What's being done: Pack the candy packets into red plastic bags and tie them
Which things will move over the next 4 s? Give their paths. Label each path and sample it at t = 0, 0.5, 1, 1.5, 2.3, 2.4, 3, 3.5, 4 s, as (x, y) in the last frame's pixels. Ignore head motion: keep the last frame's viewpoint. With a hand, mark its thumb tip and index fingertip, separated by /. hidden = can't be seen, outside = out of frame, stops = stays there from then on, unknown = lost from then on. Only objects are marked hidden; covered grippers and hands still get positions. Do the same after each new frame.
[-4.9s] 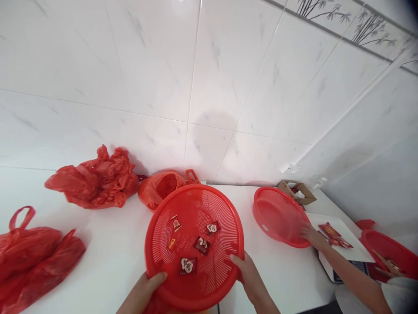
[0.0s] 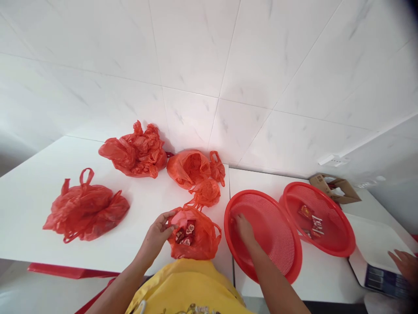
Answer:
red plastic bag: (195, 234) (193, 235) (190, 237) (189, 231) (191, 253) (191, 261) (197, 251) (193, 248) (195, 243)
handful of dark red candy packets: (185, 233) (184, 235) (181, 236) (175, 230) hidden hidden hidden hidden hidden
pair of small red and orange candy packets: (235, 219) (231, 215) (178, 238) (175, 233) hidden hidden hidden hidden hidden
left hand: (177, 225)/(177, 214) (176, 225)/(177, 212) (173, 228)/(175, 214) (157, 218)/(161, 207) (184, 241)/(183, 243) (190, 242)/(189, 242) (191, 234)/(192, 238) (190, 230)/(189, 234) (181, 243)/(180, 245)
right hand: (238, 220)/(236, 220) (227, 219)/(226, 214) (214, 233)/(212, 220) (228, 232)/(226, 230) (208, 225)/(196, 230) (195, 239)/(188, 243) (200, 224)/(192, 236) (202, 230)/(196, 224) (208, 218)/(206, 215)

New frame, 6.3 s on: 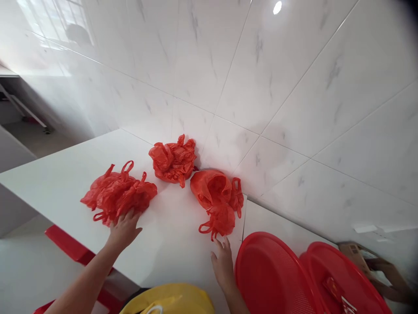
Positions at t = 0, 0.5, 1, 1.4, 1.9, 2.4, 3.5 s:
red plastic bag: (222, 220) (213, 226) (191, 239) (190, 243) (208, 222) (201, 237) (211, 248)
red plastic bag: hidden hidden (225, 244) (233, 246) (236, 243) (243, 216) (243, 216)
left hand: (138, 227)/(140, 213) (186, 255)/(191, 229) (182, 235)/(186, 231) (182, 239)/(185, 237) (199, 220)/(203, 220) (196, 237)/(196, 235) (193, 234)/(199, 231)
right hand: (213, 254)/(213, 239) (210, 246)/(207, 238) (237, 255)/(233, 248) (248, 252)/(244, 244) (248, 252)/(244, 244) (222, 237)/(220, 227) (230, 269)/(223, 259)

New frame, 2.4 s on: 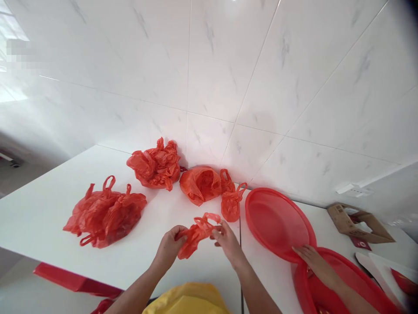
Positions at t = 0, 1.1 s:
red plastic bag: (197, 235) (208, 243)
right hand: (213, 229)/(212, 221) (226, 257)/(218, 250)

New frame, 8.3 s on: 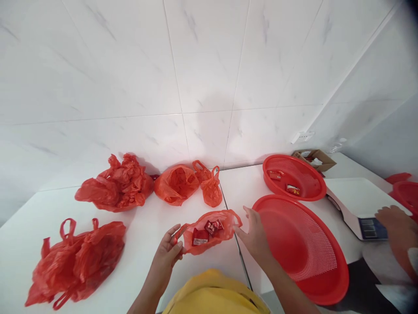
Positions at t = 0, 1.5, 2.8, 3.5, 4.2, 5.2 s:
red plastic bag: (209, 231) (180, 247) (191, 220) (184, 236) (95, 253) (110, 260)
red plastic bag: (212, 192) (212, 192) (212, 192) (212, 192) (212, 192) (207, 215)
left hand: (184, 239)/(180, 226) (184, 236)/(187, 230) (177, 226)/(178, 228) (191, 245)/(192, 226) (116, 263)/(115, 246) (169, 250)/(174, 234)
right hand: (238, 225)/(242, 210) (182, 219)/(187, 230) (209, 205)/(205, 206) (202, 241)/(199, 233) (214, 218)/(212, 214) (206, 213)/(204, 203)

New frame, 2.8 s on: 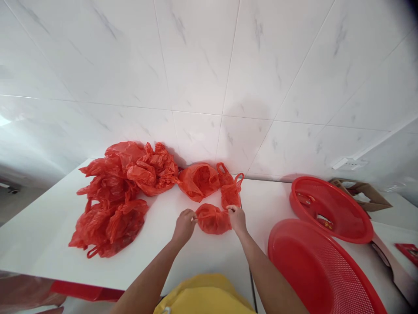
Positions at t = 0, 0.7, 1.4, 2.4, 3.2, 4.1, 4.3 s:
red plastic bag: (213, 219) (201, 232) (130, 221) (139, 231) stops
red plastic bag: (231, 194) (231, 194) (231, 194) (223, 218) (211, 226) (203, 217) (216, 214)
left hand: (195, 220)/(196, 222) (204, 243)/(207, 224) (139, 235)/(140, 220) (182, 240)/(189, 226) (184, 210)/(185, 210) (206, 243)/(208, 240) (201, 230)/(202, 227)
right hand: (229, 210)/(225, 209) (215, 243)/(212, 234) (230, 223)/(228, 219) (224, 216)/(223, 206) (238, 234)/(237, 220) (212, 220)/(210, 219) (224, 217)/(228, 208)

